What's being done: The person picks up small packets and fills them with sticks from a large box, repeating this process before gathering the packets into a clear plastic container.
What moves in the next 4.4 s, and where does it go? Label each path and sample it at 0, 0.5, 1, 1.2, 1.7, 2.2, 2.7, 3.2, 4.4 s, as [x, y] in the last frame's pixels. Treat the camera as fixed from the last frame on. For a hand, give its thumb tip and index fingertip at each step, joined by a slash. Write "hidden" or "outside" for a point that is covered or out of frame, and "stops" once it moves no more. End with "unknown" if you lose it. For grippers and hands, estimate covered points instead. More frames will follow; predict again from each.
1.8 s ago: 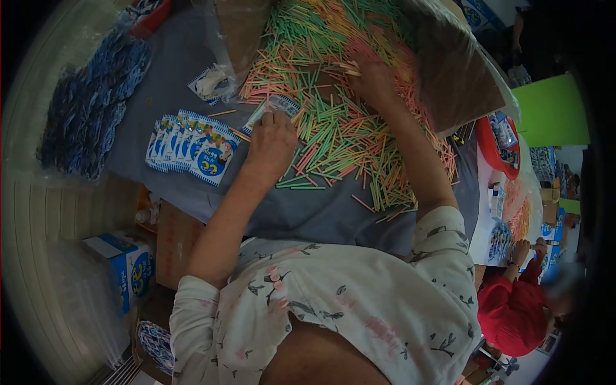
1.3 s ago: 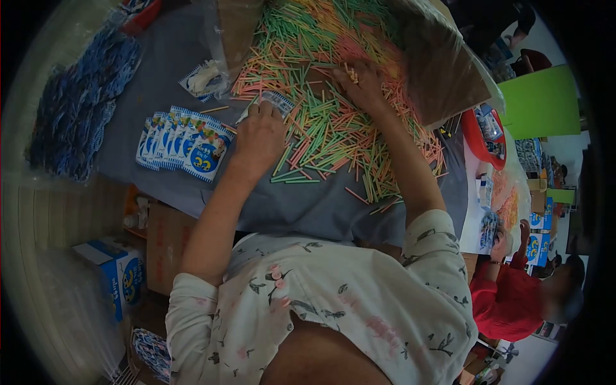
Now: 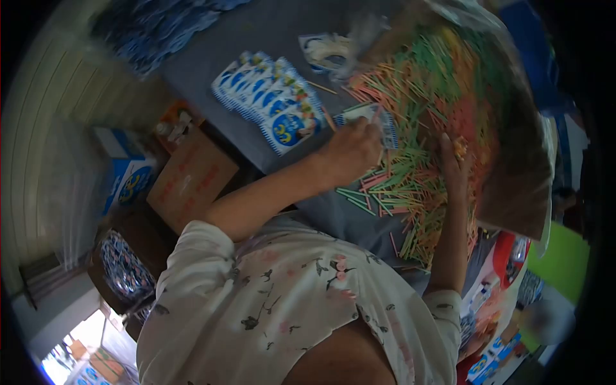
small blue and white packet: [373, 122] [387, 125] [387, 128] [399, 130] [420, 134] [418, 138] [416, 132] [414, 135] [411, 133]
bunch of mostly yellow and orange sticks: [460, 148] [474, 141] [478, 139] [467, 145] [478, 136] [474, 134] [484, 141] [473, 132] [443, 133]
left hand: [363, 152]/[364, 147] [371, 140]/[373, 136] [369, 136]/[372, 135] [385, 137]/[387, 129] [406, 143]/[409, 136] [408, 151]/[410, 144] [402, 144]/[402, 139] [402, 145]/[399, 139] [404, 150]/[408, 138]
right hand: [443, 136]/[435, 141] [460, 123]/[445, 114] [475, 120]/[454, 107] [480, 126]/[440, 103] [493, 123]/[441, 102] [480, 127]/[424, 107] [484, 119]/[452, 96] [488, 127]/[438, 114] [425, 121]/[408, 108]

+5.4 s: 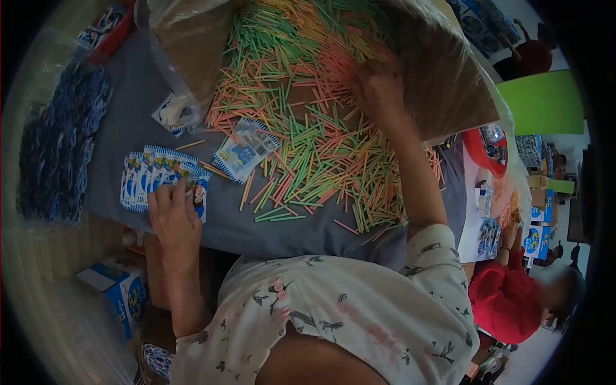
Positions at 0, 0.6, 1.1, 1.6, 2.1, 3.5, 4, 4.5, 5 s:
small blue and white packet: [245, 150] [253, 139] [252, 138] [252, 141] [250, 144] [249, 143] [279, 121] [292, 118] [288, 112]
bunch of pink sticks: hidden hidden hidden hidden [330, 57] [360, 74] [355, 80] [327, 91] [331, 93]
left hand: [187, 197]/[184, 185] [253, 163]/[252, 154] [247, 156]/[247, 150] [244, 165]/[246, 153] [243, 169]/[244, 162] [239, 163]/[238, 159] [272, 132]/[267, 122] [286, 130]/[280, 120] [280, 126]/[276, 115]
right hand: [351, 86]/[353, 75] [361, 75]/[362, 63] [359, 72]/[355, 57] [308, 89]/[305, 73] [305, 94]/[308, 74] [340, 62]/[327, 81] [363, 53]/[316, 65] [302, 86]/[268, 109] [312, 82]/[277, 93]

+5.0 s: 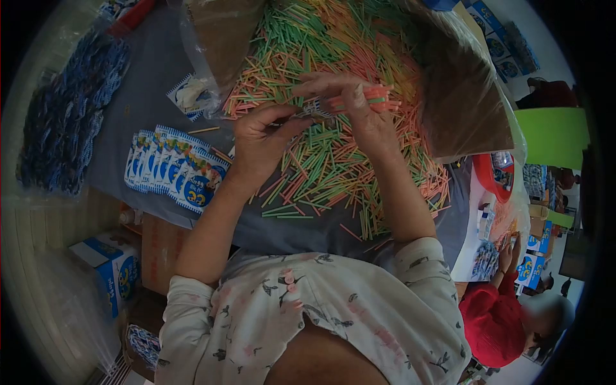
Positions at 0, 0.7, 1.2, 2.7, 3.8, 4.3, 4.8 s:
small blue and white packet: [313, 111] [304, 142] [212, 175] [202, 183] stops
left hand: [303, 124]/[300, 112] [299, 148]/[301, 142] [211, 171]/[212, 152] [265, 162]/[265, 154] [265, 163]/[267, 151] [258, 161]/[259, 155] [256, 161]/[260, 154]
right hand: [349, 87]/[307, 91] [308, 104]/[276, 109] [368, 96]/[377, 83] [343, 96]/[353, 82] [376, 76]/[369, 79] [338, 82]/[335, 77] [366, 62]/[372, 72]

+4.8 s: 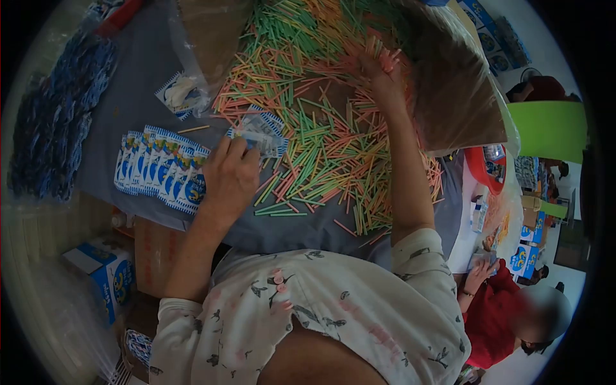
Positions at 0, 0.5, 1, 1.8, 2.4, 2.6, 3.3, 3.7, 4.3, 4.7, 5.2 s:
small blue and white packet: [258, 134] [262, 134] [308, 113] [289, 161] [272, 167] [272, 196] [205, 180] [194, 189] stops
small blue and white packet: hidden hidden hidden [248, 136] [248, 136] [248, 136] [248, 136] [257, 131] [259, 130] [260, 129] [259, 134]
bunch of pink sticks: [384, 58] [380, 64] [378, 92] [286, 146] hidden hidden hidden hidden hidden hidden hidden
bunch of pink sticks: hidden hidden hidden hidden hidden hidden hidden hidden [384, 63] [356, 68] [377, 77]
left hand: [247, 159]/[251, 152] [249, 155]/[246, 153] [302, 129]/[298, 123] [290, 159]/[297, 153] [265, 169]/[270, 167] [266, 174]/[273, 172] [196, 184]/[192, 160] [263, 156]/[258, 147] [261, 156]/[261, 144] [261, 155]/[262, 142] [257, 162]/[260, 154]
right hand: [357, 56]/[364, 66] [356, 50]/[346, 54] [379, 67]/[308, 55] [283, 134]/[260, 119] [279, 150]/[244, 126] [274, 215]/[236, 154] [360, 75]/[363, 67] [361, 74]/[362, 58] [356, 59]/[353, 67] [337, 67]/[332, 65] [355, 62]/[334, 57]

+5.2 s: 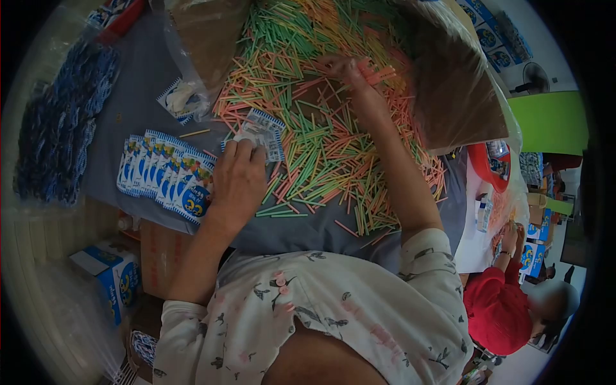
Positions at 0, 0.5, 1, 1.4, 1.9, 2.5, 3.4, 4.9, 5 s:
small blue and white packet: [258, 137] [294, 119] [312, 124] [305, 115] [304, 121] [303, 113] [268, 190] [227, 197] [225, 190]
bunch of pink sticks: [372, 75] [389, 75] [361, 96] [350, 92] [356, 93] hidden hidden hidden hidden
left hand: [256, 164]/[259, 156] [277, 133]/[275, 127] [299, 129]/[299, 123] [295, 132]/[298, 120] [293, 125]/[296, 116] [297, 116]/[297, 100] [248, 193]/[254, 175] [223, 209]/[217, 197] [220, 200]/[213, 186]
right hand: [349, 62]/[329, 57] [386, 53]/[357, 64] [325, 91]/[302, 112] [310, 90]/[287, 109] [324, 87]/[291, 98] [311, 72]/[275, 62] [369, 105]/[368, 100] [241, 204]/[227, 178] [242, 211]/[236, 185]

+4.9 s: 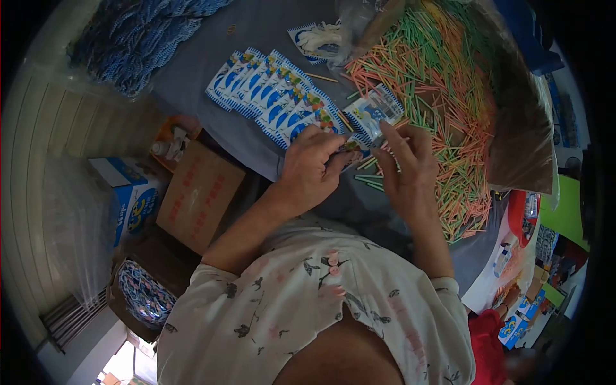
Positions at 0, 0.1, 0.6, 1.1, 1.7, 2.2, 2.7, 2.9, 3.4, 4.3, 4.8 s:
small blue and white packet: [350, 147] [338, 141] [313, 137] hidden hidden hidden hidden hidden hidden hidden hidden
stack of blue and white packets: [272, 98] [272, 98] [274, 99] [273, 94] [265, 87] [272, 104] [266, 91] [262, 89] [266, 101] [261, 89] [260, 90]
left hand: [346, 157]/[348, 142] [337, 148]/[337, 132] [254, 63]/[225, 61] [280, 99]/[254, 68] [255, 102]/[221, 60] [254, 112]/[242, 57] [250, 119]/[239, 56] [243, 132]/[224, 55] [253, 127]/[240, 74] [243, 109]/[236, 50] [249, 103]/[242, 58]
right hand: [370, 158]/[377, 128] [364, 165]/[371, 139] [317, 150]/[327, 126] [292, 123]/[303, 96] [282, 130]/[283, 72] [279, 120]/[271, 60] [275, 118]/[271, 51] [281, 118]/[271, 41] [283, 115]/[244, 57] [285, 98]/[251, 46] [295, 91]/[245, 56]

